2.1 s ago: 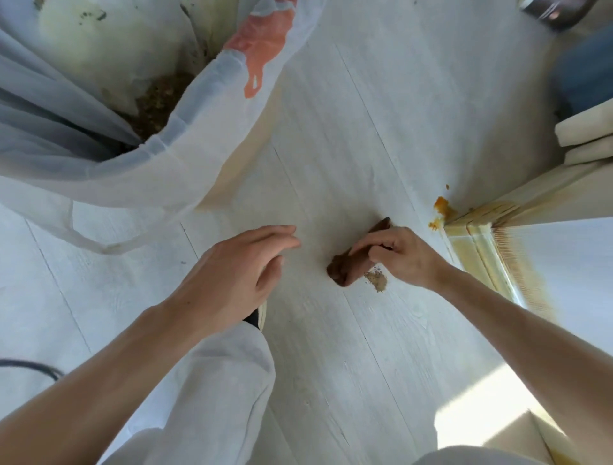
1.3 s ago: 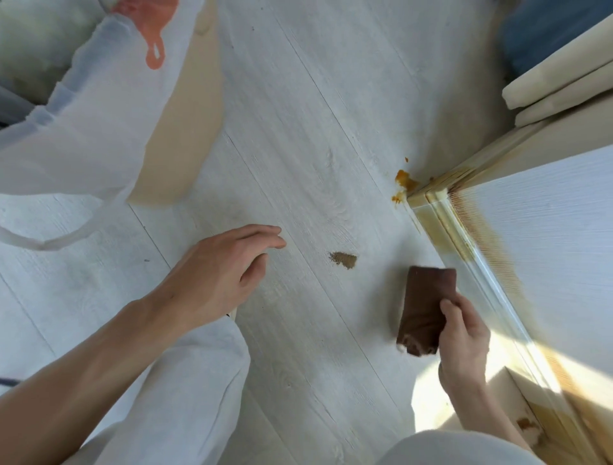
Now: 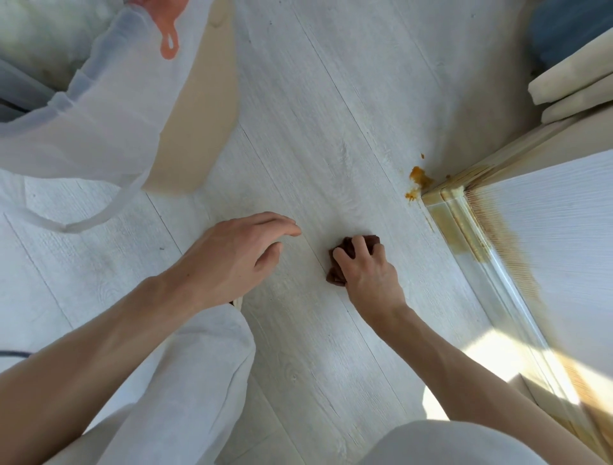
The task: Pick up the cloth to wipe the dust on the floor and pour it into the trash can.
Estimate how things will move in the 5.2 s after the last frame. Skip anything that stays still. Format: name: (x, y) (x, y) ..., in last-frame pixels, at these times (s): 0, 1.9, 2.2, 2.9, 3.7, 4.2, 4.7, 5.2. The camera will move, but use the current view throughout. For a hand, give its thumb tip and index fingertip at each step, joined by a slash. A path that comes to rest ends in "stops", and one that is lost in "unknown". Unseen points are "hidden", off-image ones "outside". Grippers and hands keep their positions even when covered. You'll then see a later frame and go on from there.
brown folded cloth: (351, 255) outside outside outside outside outside outside outside
right hand: (359, 297)/(346, 262) outside outside outside outside outside outside outside

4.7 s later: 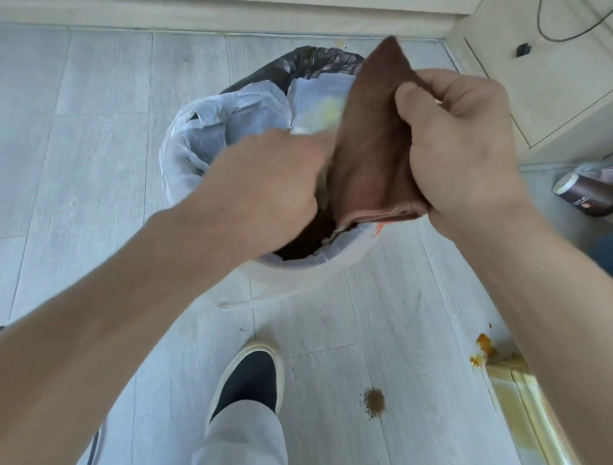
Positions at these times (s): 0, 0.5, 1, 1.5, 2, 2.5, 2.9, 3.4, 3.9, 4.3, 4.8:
brown folded cloth: (375, 139) (419, 148) (529, 288) (457, 365) (428, 355) (417, 395) outside (408, 438) (440, 303) (334, 358) (346, 320)
left hand: (292, 165)/(330, 130) (330, 161)/(357, 119) (523, 302)/(472, 296) (444, 355)/(440, 351) (423, 349)/(420, 344) (419, 413)/(415, 376) (379, 355)/(387, 345) (343, 350)/(354, 342) (283, 331)/(300, 321) (277, 333)/(289, 322) (292, 332)/(307, 326)
right hand: (408, 88)/(381, 113) (470, 94)/(447, 113) (588, 284)/(547, 253) (480, 372)/(477, 370) (414, 397)/(466, 331) (435, 379)/(398, 372) outside (404, 433)/(419, 429) (445, 307)/(446, 294) (348, 369)/(332, 372) (360, 327)/(340, 324)

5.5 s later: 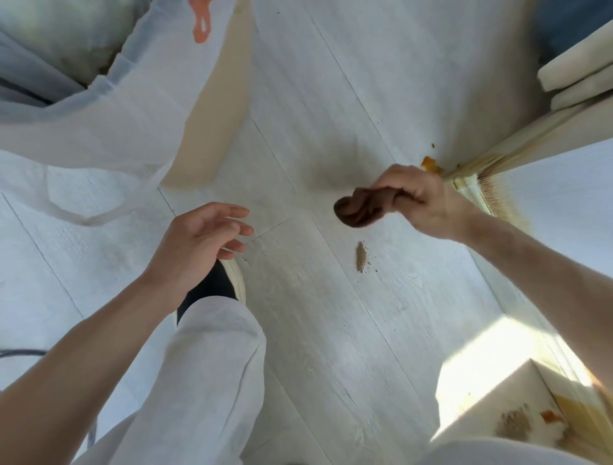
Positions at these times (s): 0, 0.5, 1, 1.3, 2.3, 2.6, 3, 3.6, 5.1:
brown folded cloth: (366, 205) (352, 252) (439, 317) (383, 264) (361, 271) (321, 251) (347, 243) outside outside
left hand: (231, 227)/(247, 216) (235, 229)/(251, 220) (249, 226)/(266, 215) (253, 229)/(270, 219) (256, 220)/(273, 212) (250, 236)/(267, 228) (253, 220)/(270, 210) unknown
right hand: (399, 204)/(370, 199) (373, 256)/(353, 252) (453, 318)/(450, 299) (387, 264)/(388, 249) (367, 299)/(356, 281) (322, 263)/(313, 247) (354, 247)/(365, 228) unknown

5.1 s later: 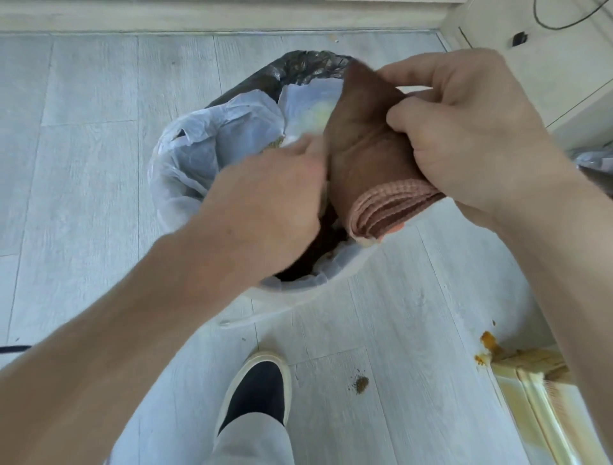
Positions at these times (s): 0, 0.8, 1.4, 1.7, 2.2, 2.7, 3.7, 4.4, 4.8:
brown folded cloth: (375, 158) (445, 372) (357, 376) (357, 366) outside (397, 464) (435, 165) (374, 174) (408, 171)
left hand: (300, 175)/(329, 122) (340, 356)/(379, 333) (325, 372)/(359, 354) (325, 371)/(360, 356) (364, 384)/(403, 381) (372, 390)/(408, 389) (315, 185)/(358, 140) (280, 168)/(318, 113) (282, 193)/(323, 137)
right hand: (397, 111)/(358, 99) (456, 370)/(453, 348) (367, 408)/(352, 372) (363, 431)/(337, 373) outside outside (468, 72)/(388, 89) (399, 164)/(344, 150) (445, 170)/(385, 133)

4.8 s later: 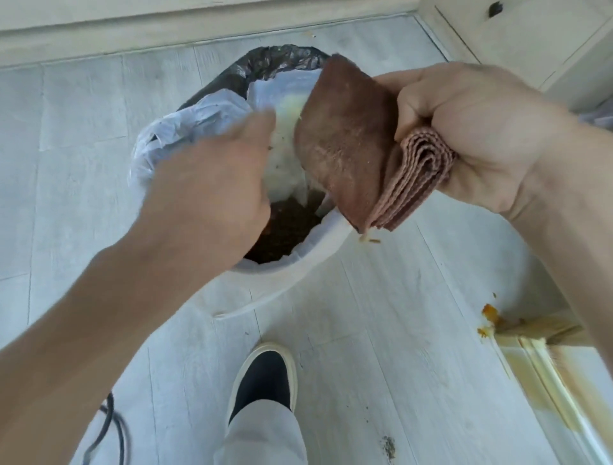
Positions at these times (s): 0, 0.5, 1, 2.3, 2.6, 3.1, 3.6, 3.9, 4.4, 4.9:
brown folded cloth: (364, 146) (412, 165) outside (479, 453) (348, 310) (379, 380) (312, 392) outside (430, 376) (260, 361)
left hand: (249, 181)/(282, 124) (330, 189)/(369, 122) (371, 368)/(418, 338) (292, 342)/(325, 311) (208, 386)/(256, 347) (174, 356)/(199, 339) (228, 347)/(251, 327) (271, 344)/(296, 312) (280, 335)/(308, 312) (245, 332)/(275, 308)
right hand: (398, 140)/(337, 111) (445, 168)/(401, 146) outside/(516, 442) (439, 435)/(469, 425) (319, 315)/(337, 292) (352, 387)/(370, 361) (295, 423)/(302, 387) outside (401, 371)/(423, 357) (267, 360)/(258, 339)

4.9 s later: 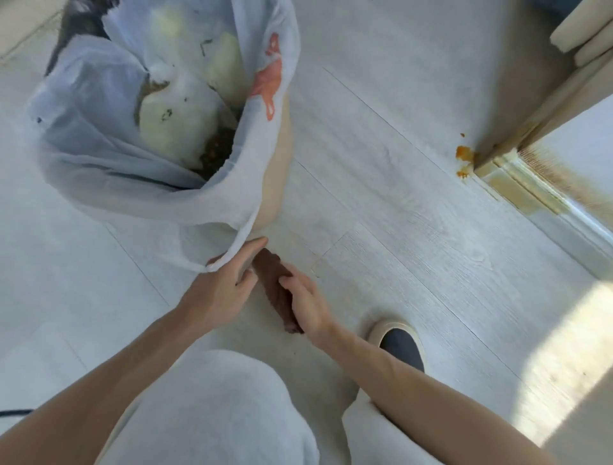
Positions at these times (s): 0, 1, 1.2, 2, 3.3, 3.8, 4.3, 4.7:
brown folded cloth: (277, 286) outside outside (400, 5) (232, 282) (268, 300) (286, 342) (311, 301)
left hand: (248, 268)/(265, 237) outside outside (245, 86)/outside (175, 353)/(191, 333) (183, 365)/(196, 347) (190, 357)/(202, 338) (195, 354)/(207, 336)
right hand: (282, 282)/(266, 270) outside outside outside (231, 291)/(217, 289) (276, 308)/(257, 304) (282, 360)/(268, 352) (324, 298)/(303, 279)

